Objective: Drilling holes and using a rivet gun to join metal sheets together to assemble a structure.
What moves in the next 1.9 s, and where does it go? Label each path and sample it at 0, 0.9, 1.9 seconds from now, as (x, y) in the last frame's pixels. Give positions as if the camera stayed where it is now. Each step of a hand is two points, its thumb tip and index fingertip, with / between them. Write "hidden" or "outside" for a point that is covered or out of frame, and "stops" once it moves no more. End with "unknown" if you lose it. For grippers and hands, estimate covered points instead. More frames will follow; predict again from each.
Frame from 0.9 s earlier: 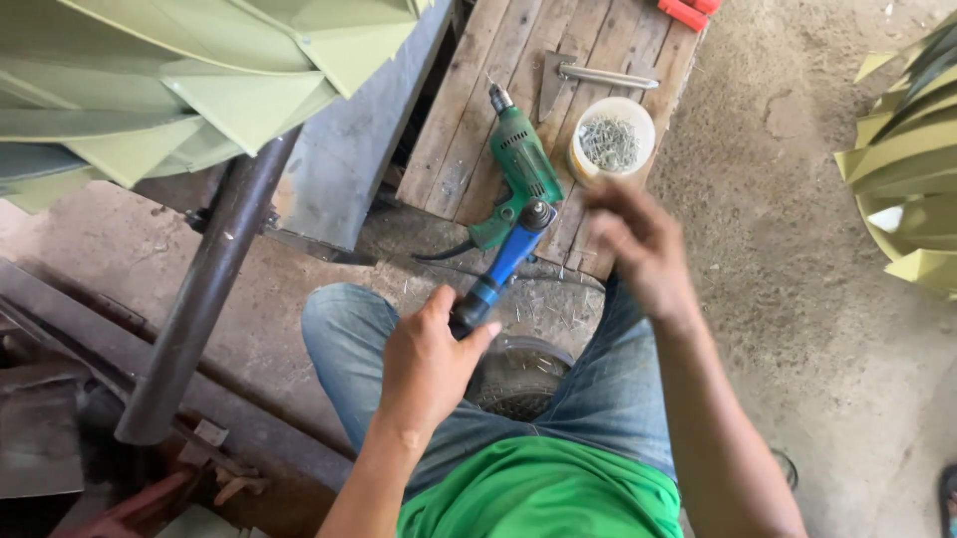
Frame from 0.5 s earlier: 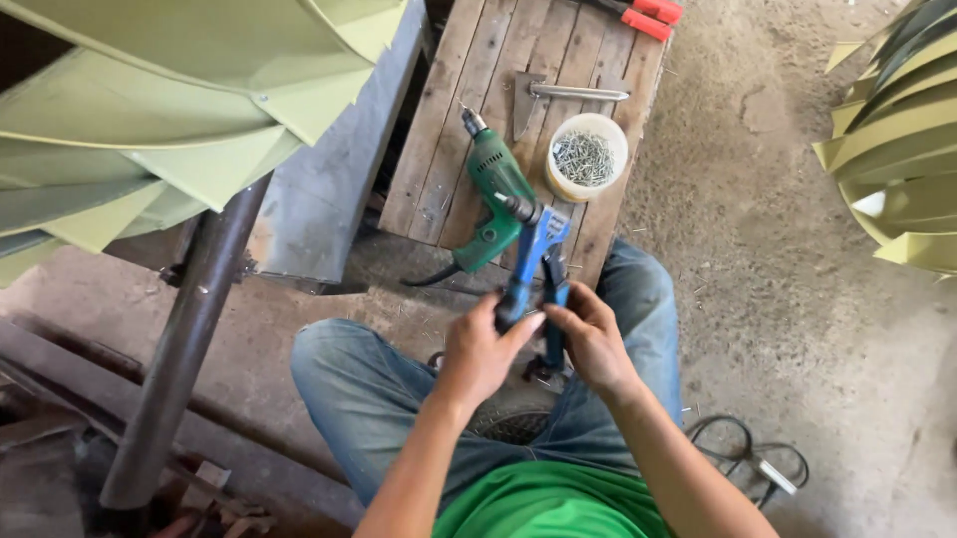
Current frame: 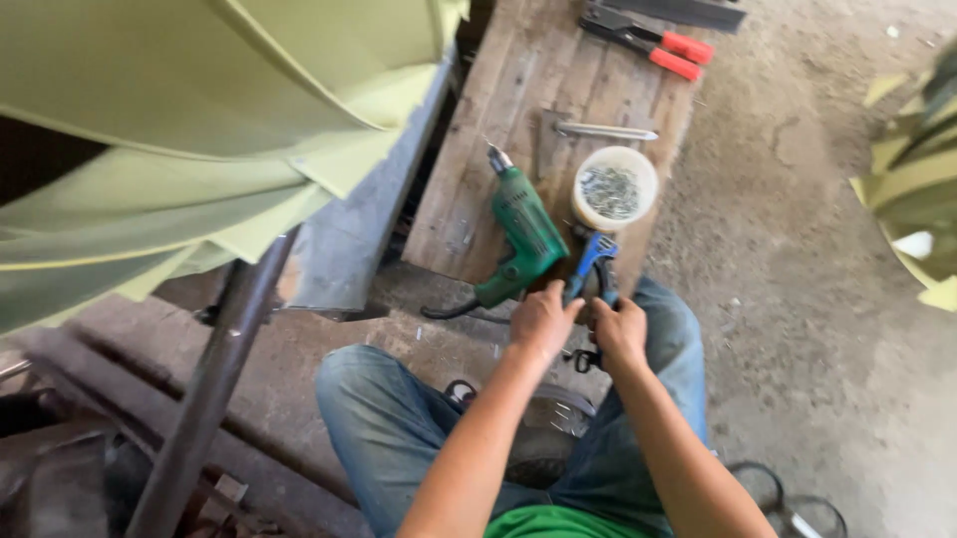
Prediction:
blue hand rivet gun: (594, 272) (581, 250) (581, 250)
pale green curved metal blade assembly: (194, 127) (187, 141) (246, 134)
left hand: (583, 301)/(561, 291) (243, 261)/(258, 243) (274, 200)/(300, 180)
right hand: (597, 298)/(597, 307) (283, 239)/(285, 178) (320, 194)/(366, 160)

